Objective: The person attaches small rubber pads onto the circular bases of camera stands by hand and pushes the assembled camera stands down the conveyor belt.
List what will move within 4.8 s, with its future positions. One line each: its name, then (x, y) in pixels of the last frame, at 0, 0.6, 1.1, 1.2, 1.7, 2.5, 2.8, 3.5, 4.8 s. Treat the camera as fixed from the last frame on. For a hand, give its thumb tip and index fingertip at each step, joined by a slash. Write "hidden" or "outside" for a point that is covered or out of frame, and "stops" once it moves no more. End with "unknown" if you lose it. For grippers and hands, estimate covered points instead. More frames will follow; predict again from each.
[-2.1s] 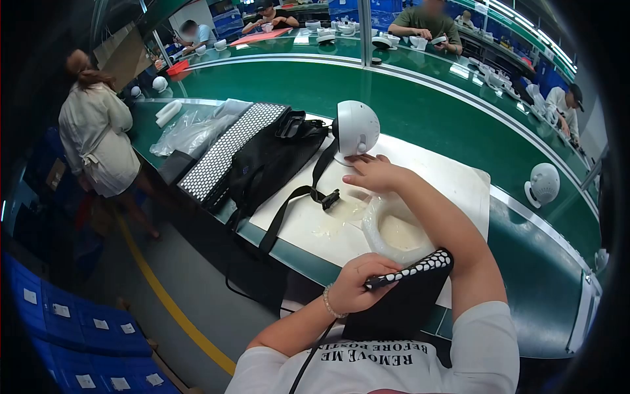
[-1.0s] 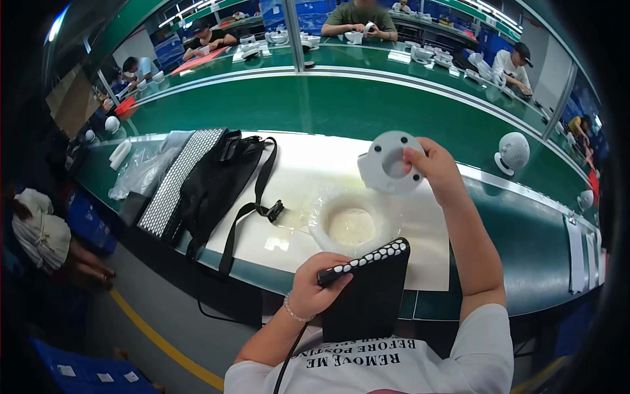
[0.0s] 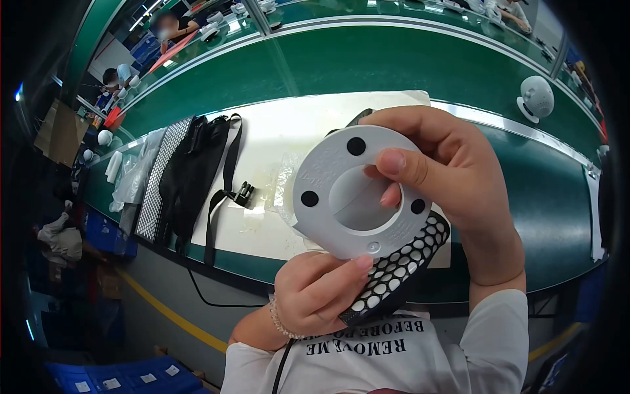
white round device on ring stand: (360, 187) (369, 201) (367, 199) (368, 200) (369, 203) (567, 158) (580, 179) (585, 180) (591, 192)
black sheet of rubber pads: (399, 276) (396, 283) (399, 283) (400, 285) (395, 291) (347, 281) (343, 276) (349, 268) (354, 262)
left hand: (357, 279)/(360, 274) (354, 284)/(371, 268) (355, 278)/(373, 271) (357, 279)/(372, 272) (359, 289)/(376, 280) (297, 280)/(275, 261) (291, 275)/(271, 254) (304, 263)/(285, 246) (314, 254)/(295, 232)
right hand: (385, 157)/(364, 134) (376, 191)/(360, 153) (374, 201)/(359, 166) (377, 204)/(361, 169) (383, 212)/(365, 169) (543, 164)/(541, 157) (562, 193)/(562, 188) (571, 191)/(571, 190) (582, 190)/(583, 191)

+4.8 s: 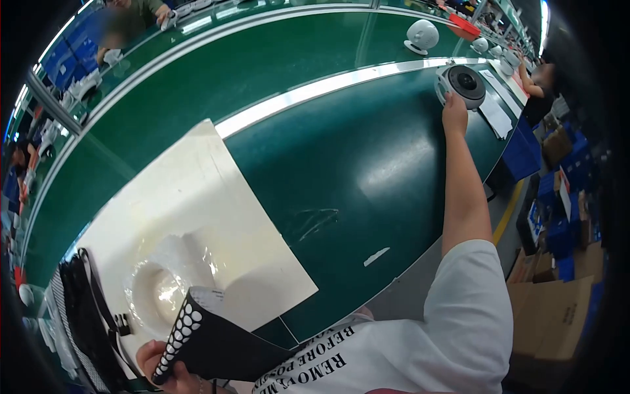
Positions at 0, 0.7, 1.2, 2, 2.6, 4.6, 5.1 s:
white round device on ring stand: (461, 88) (446, 76) (443, 82) (445, 87) stops
black sheet of rubber pads: (219, 345) (216, 342) (220, 345) (209, 360) (168, 300) (155, 275) (157, 278)
left hand: (178, 364)/(159, 350) (177, 361)/(164, 348) (183, 365)/(166, 353) (180, 367)/(163, 362) (108, 265)/(107, 255) (118, 283)/(116, 271) unknown
right hand: (448, 93)/(450, 92) (429, 95)/(433, 94) (423, 105)/(429, 105) (360, 126)/(352, 112) unknown

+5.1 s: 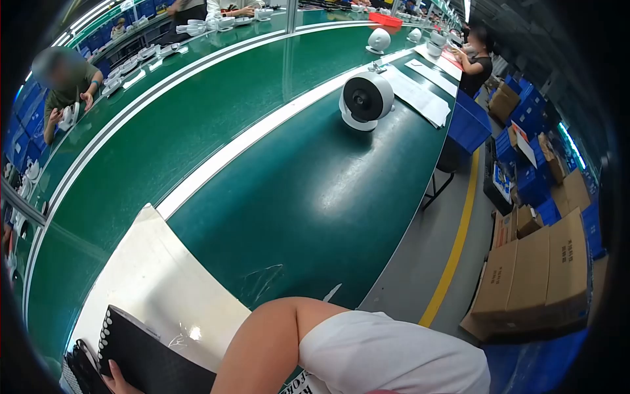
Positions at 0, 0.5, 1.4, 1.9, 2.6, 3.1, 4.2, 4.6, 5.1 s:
black sheet of rubber pads: (151, 355) (153, 357) (161, 377) (162, 376) (161, 370) (160, 368) (163, 375) (158, 371) (162, 380)

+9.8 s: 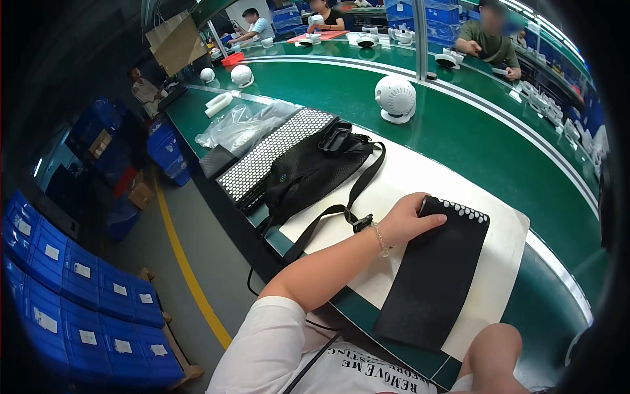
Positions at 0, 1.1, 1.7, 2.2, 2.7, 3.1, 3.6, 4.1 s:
white round device on ring stand: (396, 98) (396, 98) (396, 98) (396, 98) (396, 98) (396, 98) (396, 98) (490, 137)
black sheet of rubber pads: (436, 271) (435, 270) (434, 271) (434, 272) (430, 245) (428, 245) (426, 247) (418, 253)

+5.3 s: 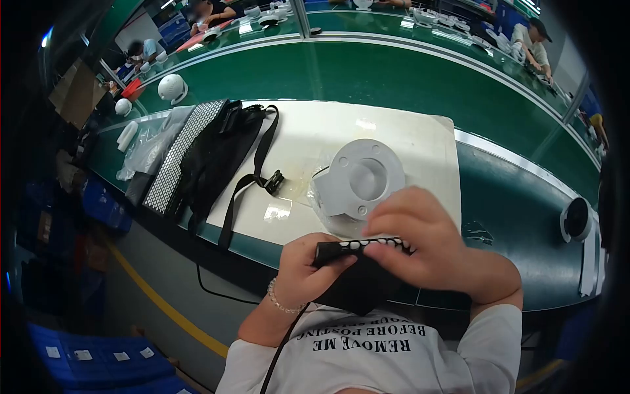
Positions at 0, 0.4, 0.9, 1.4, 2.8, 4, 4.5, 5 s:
white round device on ring stand: (358, 182) (358, 182) (358, 182) (358, 182) (356, 178) (352, 187) (350, 195) (356, 182)
black sheet of rubber pads: (359, 276) (356, 277) (352, 278) (352, 273) (368, 256) (355, 259) (351, 266) (355, 264)
small black rubber pad: hidden hidden (352, 247) (372, 227) (372, 148) stops
left hand: (350, 260)/(341, 252) (356, 256)/(350, 244) (354, 265)/(350, 255) (340, 254)/(333, 253) (342, 240)/(331, 231) (343, 235)/(336, 226) (341, 241)/(338, 230) (340, 239)/(324, 241)
right hand: (378, 241)/(376, 218) (365, 253)/(365, 244) (363, 253)/(356, 247) (374, 239)/(380, 221) (375, 160)/(371, 124) (367, 313)/(351, 297) (345, 332)/(335, 325) (350, 327)/(339, 322)

